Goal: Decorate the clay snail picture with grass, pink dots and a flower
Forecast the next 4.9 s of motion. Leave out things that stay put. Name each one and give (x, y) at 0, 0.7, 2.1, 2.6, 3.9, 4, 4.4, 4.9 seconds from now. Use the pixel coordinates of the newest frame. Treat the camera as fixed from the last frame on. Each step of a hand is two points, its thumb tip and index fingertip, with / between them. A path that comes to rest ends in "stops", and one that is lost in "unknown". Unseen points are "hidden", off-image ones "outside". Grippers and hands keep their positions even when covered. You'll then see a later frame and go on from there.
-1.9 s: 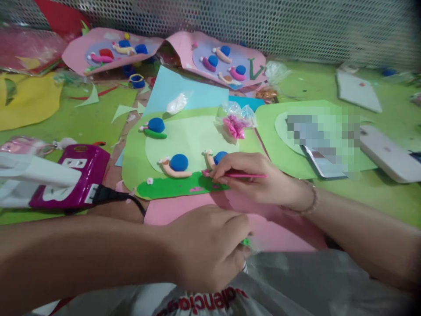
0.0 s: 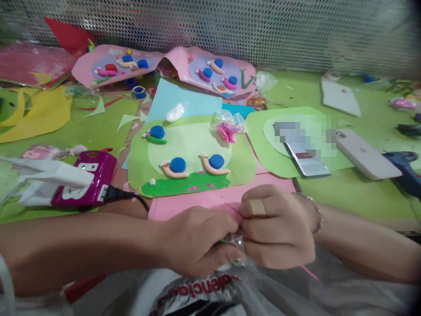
pink sculpting tool: (306, 270) (306, 273) (209, 205) (212, 207) (218, 208) (219, 209) (220, 207) (227, 207)
plastic bag of green clay: (235, 246) (233, 242) (249, 267) (248, 267) (246, 264) (246, 263) stops
left hand: (242, 256)/(231, 244) (240, 250)/(237, 237) (253, 289)/(235, 256) (254, 291)/(235, 258) (251, 282)/(234, 254) (250, 279)/(234, 252) stops
right hand: (241, 251)/(244, 242) (238, 244)/(239, 237) (183, 186)/(180, 183) (185, 186)/(182, 183) (190, 188)/(186, 187) (191, 188)/(188, 188) (191, 187)/(181, 185) (195, 192)/(189, 188)

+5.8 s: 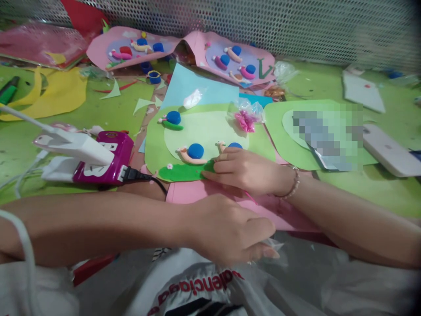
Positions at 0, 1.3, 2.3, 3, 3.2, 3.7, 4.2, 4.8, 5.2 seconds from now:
pink sculpting tool: (247, 194) (242, 193) (238, 196) (279, 177) (307, 183) (292, 102) (292, 106) (291, 112) (320, 157)
plastic bag of green clay: (273, 245) (272, 243) (269, 238) (234, 171) (237, 175) (253, 91) (281, 94) stops
plastic bag of pink clay: (245, 120) (245, 120) (245, 120) (245, 120) (245, 120) (245, 120) (249, 110) (268, 80) (266, 126)
left hand: (280, 258)/(254, 237) (284, 259)/(259, 236) (278, 252)/(255, 235) (246, 173)/(243, 165) (246, 184)/(245, 171) (253, 212)/(259, 198) (255, 220)/(259, 223) (256, 210)/(257, 212) (258, 165)/(241, 142)
right hand: (215, 179)/(205, 175) (214, 174)/(202, 170) (212, 178)/(196, 171) (246, 173)/(238, 157) (254, 172)/(253, 171) (286, 90)/(277, 90) (242, 125)/(250, 113) (284, 90)/(273, 80) (275, 134)/(270, 137)

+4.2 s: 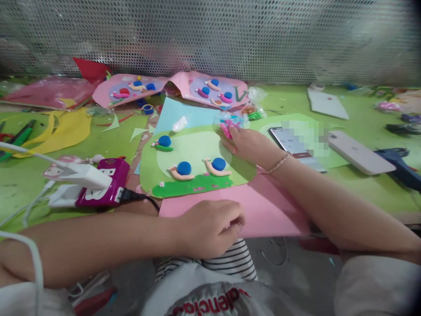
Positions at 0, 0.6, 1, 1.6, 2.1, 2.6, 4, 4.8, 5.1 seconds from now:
pink sculpting tool: (259, 126) (258, 131) (276, 167) (287, 176) (279, 168) (258, 171) (224, 199) (211, 205) (213, 205)
plastic bag of pink clay: (228, 130) (235, 108) (234, 145) (233, 190) (226, 204) (223, 198) (241, 241) (241, 259) (241, 257)
left hand: (237, 228)/(242, 230) (238, 218)/(239, 219) (229, 178)/(217, 159) (221, 184)/(233, 184) (215, 180)/(224, 189) (216, 176)/(217, 188) (233, 251)/(242, 239) (234, 266)/(239, 256) (234, 263)/(240, 252)
right hand: (224, 142)/(231, 132) (248, 115)/(241, 108) (242, 151)/(238, 153) (250, 172)/(233, 173) (237, 178)/(231, 194) (231, 189)/(232, 196) (200, 181)/(199, 184) (192, 184)/(189, 183) (194, 184)/(192, 184)

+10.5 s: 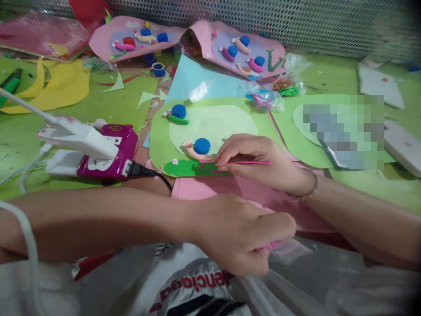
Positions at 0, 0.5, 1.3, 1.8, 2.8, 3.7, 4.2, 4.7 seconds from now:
pink sculpting tool: (236, 162) (237, 173) (240, 179) (215, 167) (208, 173) (211, 169) (207, 174) (207, 174)
plastic bag of pink clay: (274, 247) (276, 250) (281, 262) (283, 262) hidden hidden hidden hidden
left hand: (260, 247)/(273, 247) (260, 251)/(278, 248) (264, 260)/(277, 254) (261, 257)/(279, 256) (261, 297)/(255, 276) (258, 290)/(262, 283) (259, 291)/(253, 277) (260, 287)/(254, 278)
right hand: (223, 167)/(222, 171) (227, 173)/(214, 177) (229, 184)/(215, 186) (233, 176)/(219, 177) (224, 198)/(206, 190) (228, 193)/(209, 186) (227, 203)/(208, 195) (227, 201)/(208, 193)

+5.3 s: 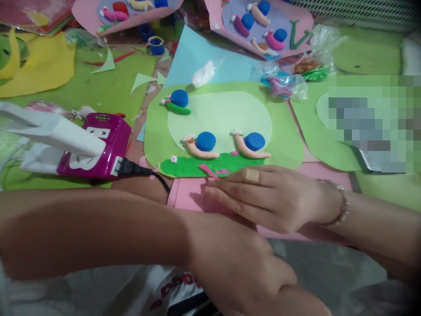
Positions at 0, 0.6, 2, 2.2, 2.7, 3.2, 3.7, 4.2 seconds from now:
left hand: (269, 311)/(263, 299) (268, 311)/(258, 291) (268, 311)/(258, 294) (265, 314)/(257, 294) (267, 308)/(256, 291) (266, 310)/(259, 292) (265, 313)/(261, 287) (264, 315)/(266, 292)
right hand: (236, 205)/(213, 194) (234, 208)/(213, 196) (234, 201)/(214, 190) (230, 208)/(209, 196) (231, 210)/(212, 199) (241, 211)/(219, 201) (238, 206)/(218, 197) (235, 204)/(217, 194)

